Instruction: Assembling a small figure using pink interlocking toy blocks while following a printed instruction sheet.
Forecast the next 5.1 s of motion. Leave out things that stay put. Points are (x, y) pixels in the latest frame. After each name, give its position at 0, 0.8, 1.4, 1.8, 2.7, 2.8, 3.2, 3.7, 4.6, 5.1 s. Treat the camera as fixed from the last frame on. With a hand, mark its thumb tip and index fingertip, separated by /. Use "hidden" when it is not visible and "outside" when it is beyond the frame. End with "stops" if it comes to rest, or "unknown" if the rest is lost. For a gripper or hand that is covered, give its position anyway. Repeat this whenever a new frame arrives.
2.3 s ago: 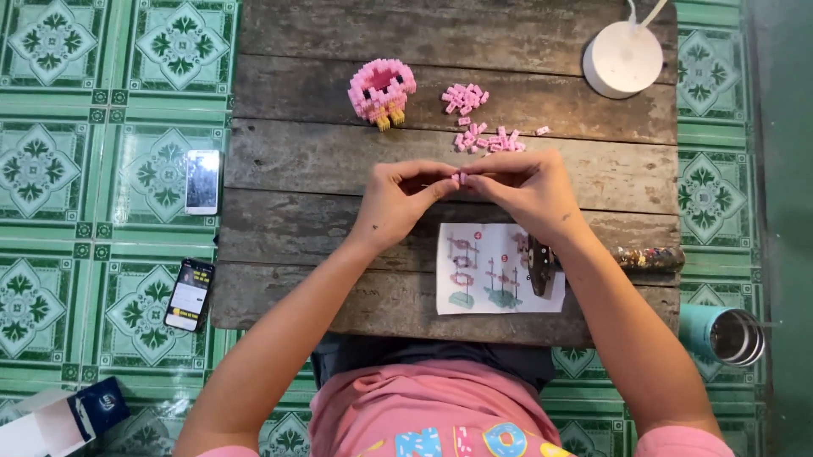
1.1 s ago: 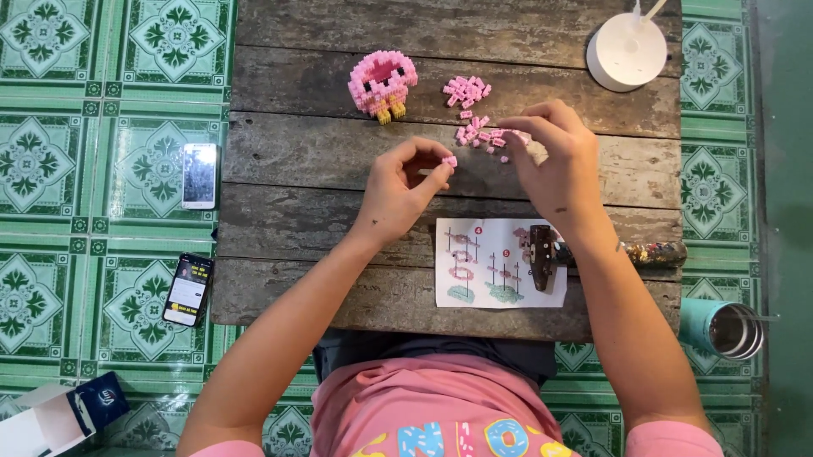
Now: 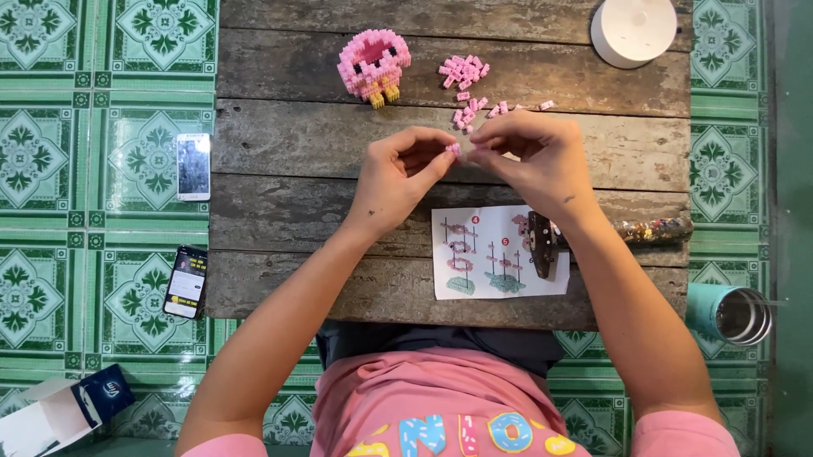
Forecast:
pink block assembly: (453, 150) (460, 152) (460, 151) (460, 153) hidden hidden hidden (460, 249) stops
left hand: (454, 154)/(457, 136) (455, 157)/(456, 143) (456, 160)/(457, 144) (460, 162)/(462, 146) (450, 259)/(470, 253) (451, 257)/(467, 256) (447, 258)/(462, 257) (451, 261)/(456, 258) stops
right hand: (466, 150)/(470, 138) (467, 156)/(466, 141) (465, 154)/(465, 140) (463, 156)/(467, 143) (470, 91)/(464, 79) (469, 85)/(468, 81) (470, 116)/(466, 115) (485, 174)/(482, 165) (490, 250)/(480, 250) (479, 254)/(474, 258)

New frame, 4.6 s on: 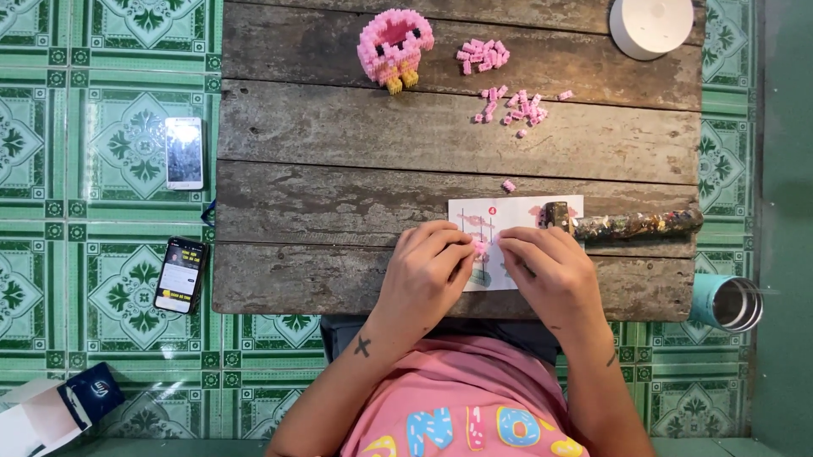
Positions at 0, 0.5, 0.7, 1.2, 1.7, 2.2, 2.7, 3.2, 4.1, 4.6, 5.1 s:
left hand: (472, 252)/(473, 251) (472, 251)/(473, 251) (472, 252)/(474, 252) (472, 252)/(474, 250) (473, 254)/(477, 249) (467, 253)/(478, 245) (472, 254)/(477, 250) (466, 253)/(473, 248) (466, 252)/(474, 246) (467, 249)/(472, 246) (473, 155)/(481, 146)
right hand: (510, 242)/(500, 242) (497, 247)/(493, 250) (498, 247)/(493, 251) (497, 251)/(491, 251) (511, 196)/(505, 195) (490, 249)/(483, 253) (488, 251)/(481, 249) (492, 251)/(483, 248) (491, 252)/(478, 246) (490, 254)/(482, 248) (512, 97)/(512, 84)

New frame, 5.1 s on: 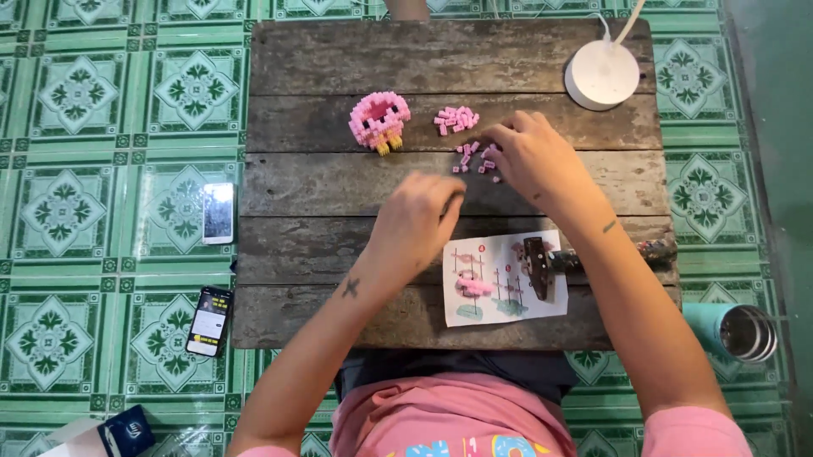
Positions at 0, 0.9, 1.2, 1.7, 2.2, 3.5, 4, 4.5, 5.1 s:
left hand: (458, 202)/(465, 194) (440, 173)/(439, 177) (440, 170)/(440, 172) (448, 139)/(447, 125) (456, 146)/(465, 135) (465, 160)/(467, 144) (466, 150)/(466, 140) (471, 154)/(469, 142) (471, 156)/(468, 145)
right hand: (492, 152)/(493, 142) (459, 207)/(461, 198) (479, 150)/(475, 142) (484, 147)/(485, 145) (483, 155)/(483, 138) (471, 160)/(471, 152) (480, 152)/(475, 144) (475, 153)/(474, 152) (473, 155)/(475, 151)

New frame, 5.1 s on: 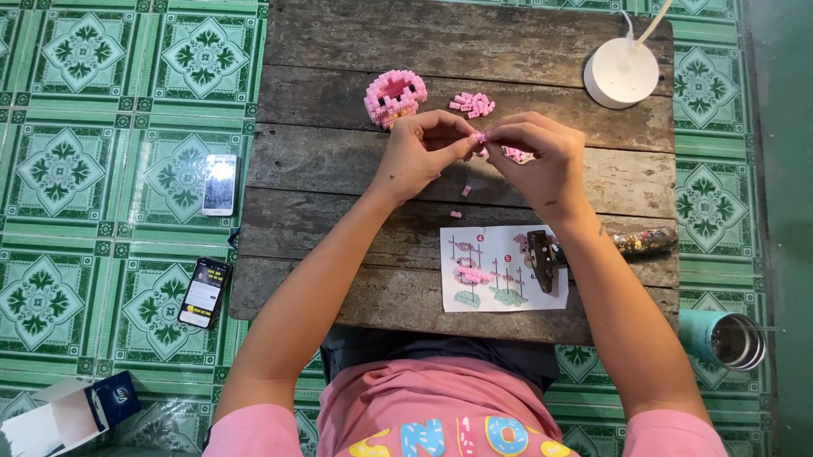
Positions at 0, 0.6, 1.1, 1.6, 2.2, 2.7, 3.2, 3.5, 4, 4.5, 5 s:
short pink block strip: (479, 137) (473, 136) (466, 132) (471, 132) (470, 132) (470, 132) (468, 135) (462, 134) (450, 139) (447, 146) (450, 148)
left hand: (480, 142)/(478, 130) (477, 141)/(475, 129) (466, 130)/(469, 119) (473, 132)/(474, 122) (472, 135)/(474, 121) (470, 135)/(473, 123) (473, 137)/(474, 127) (461, 132)/(463, 126) (439, 145)/(442, 147) (434, 138)/(445, 138) (439, 175)/(436, 171)
right hand: (482, 140)/(486, 136) (480, 142)/(471, 137) (492, 149)/(483, 140) (483, 134)/(484, 135) (483, 135)/(483, 139) (486, 136)/(483, 139) (485, 139)/(481, 140) (483, 140)/(478, 138) (476, 195)/(466, 192) (480, 184)/(478, 178) (479, 183)/(475, 178)

